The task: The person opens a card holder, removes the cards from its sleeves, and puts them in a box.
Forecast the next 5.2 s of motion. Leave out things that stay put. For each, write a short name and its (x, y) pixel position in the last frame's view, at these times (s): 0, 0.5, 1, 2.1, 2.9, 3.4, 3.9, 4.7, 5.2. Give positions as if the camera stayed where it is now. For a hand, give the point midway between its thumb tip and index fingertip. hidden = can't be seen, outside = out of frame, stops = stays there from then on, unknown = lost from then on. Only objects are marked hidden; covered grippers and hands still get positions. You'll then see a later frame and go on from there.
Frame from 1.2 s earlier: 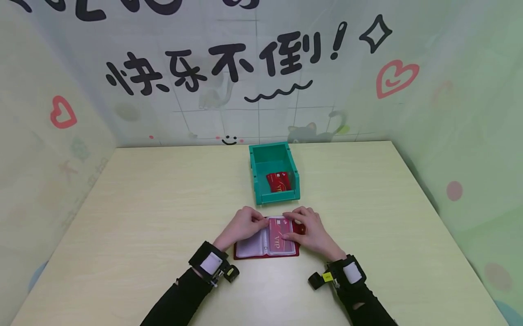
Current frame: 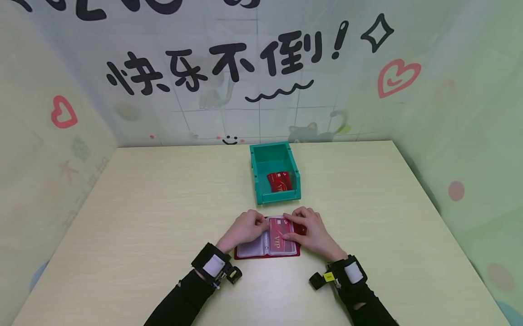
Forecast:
teal plastic box: (275, 173) (275, 173) (275, 173) (275, 173) (275, 173) (275, 173) (269, 172) (262, 172) (260, 169)
red VIP card: (281, 235) (280, 235) (276, 235) (253, 220) (281, 173) (283, 178) (279, 184) (268, 179) (268, 179)
left hand: (265, 225) (264, 225) (260, 226) (249, 203) (276, 162) (277, 174) (270, 182) (271, 177) (267, 193)

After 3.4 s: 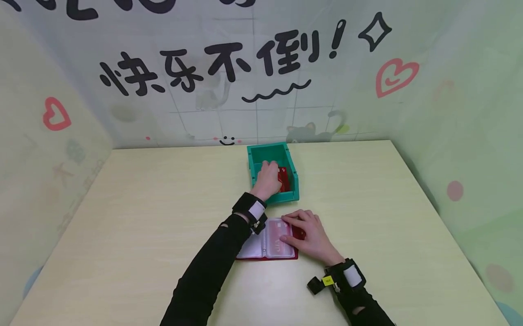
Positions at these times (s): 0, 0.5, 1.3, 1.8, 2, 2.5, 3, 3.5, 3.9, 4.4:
teal plastic box: (274, 173) (266, 173) (259, 174) stops
red VIP card: (280, 179) (277, 186) (264, 181) stops
left hand: (275, 175) (268, 183) (268, 178) (265, 194) (268, 200) (263, 207) (260, 225) stops

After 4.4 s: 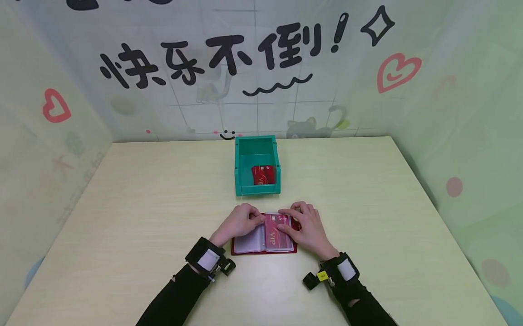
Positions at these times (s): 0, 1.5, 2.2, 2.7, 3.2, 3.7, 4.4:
red VIP card: (276, 232) (258, 229) (256, 187) (263, 168) (265, 172) stops
left hand: (260, 220) (251, 211) (249, 174) (253, 157) (257, 164) (261, 173) (268, 209)

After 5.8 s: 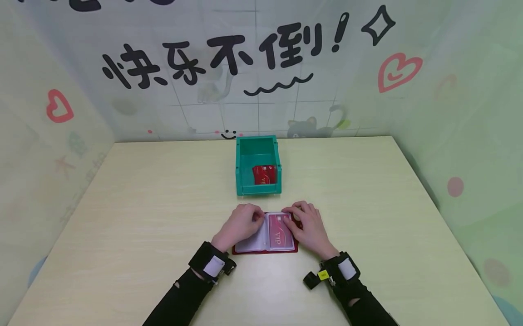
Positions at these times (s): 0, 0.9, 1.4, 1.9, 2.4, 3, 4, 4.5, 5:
red VIP card: (280, 231) (280, 231) (280, 231) (281, 231) (280, 231) (278, 230) (259, 226) (254, 200) (264, 169)
left hand: (261, 217) (264, 218) (263, 220) (264, 221) (264, 224) (261, 223) (252, 213) (247, 187) (256, 166)

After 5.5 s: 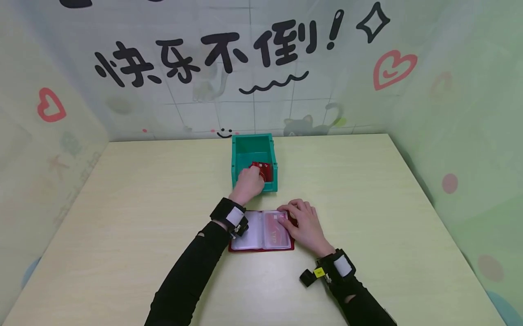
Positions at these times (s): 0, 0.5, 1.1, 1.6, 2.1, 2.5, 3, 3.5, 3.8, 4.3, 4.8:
red VIP card: hidden hidden (276, 229) (276, 229) (275, 229) (275, 229) (273, 229) (259, 227) (255, 224) (252, 197) (258, 167)
left hand: (258, 179) (269, 195) (262, 199) (258, 214) (257, 220) (256, 221) (259, 223) (251, 217) (246, 208) (244, 188) (251, 167)

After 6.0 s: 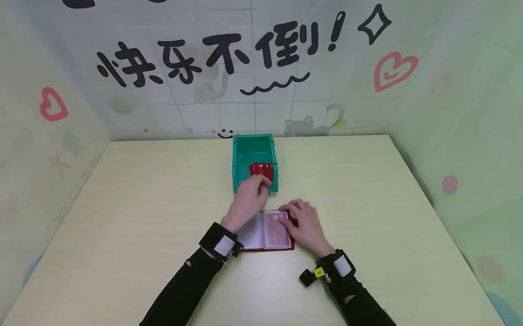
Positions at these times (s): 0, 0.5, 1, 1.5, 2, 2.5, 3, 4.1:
left hand: (265, 186) (264, 205) (261, 202) (255, 215) (261, 216) (262, 219) stops

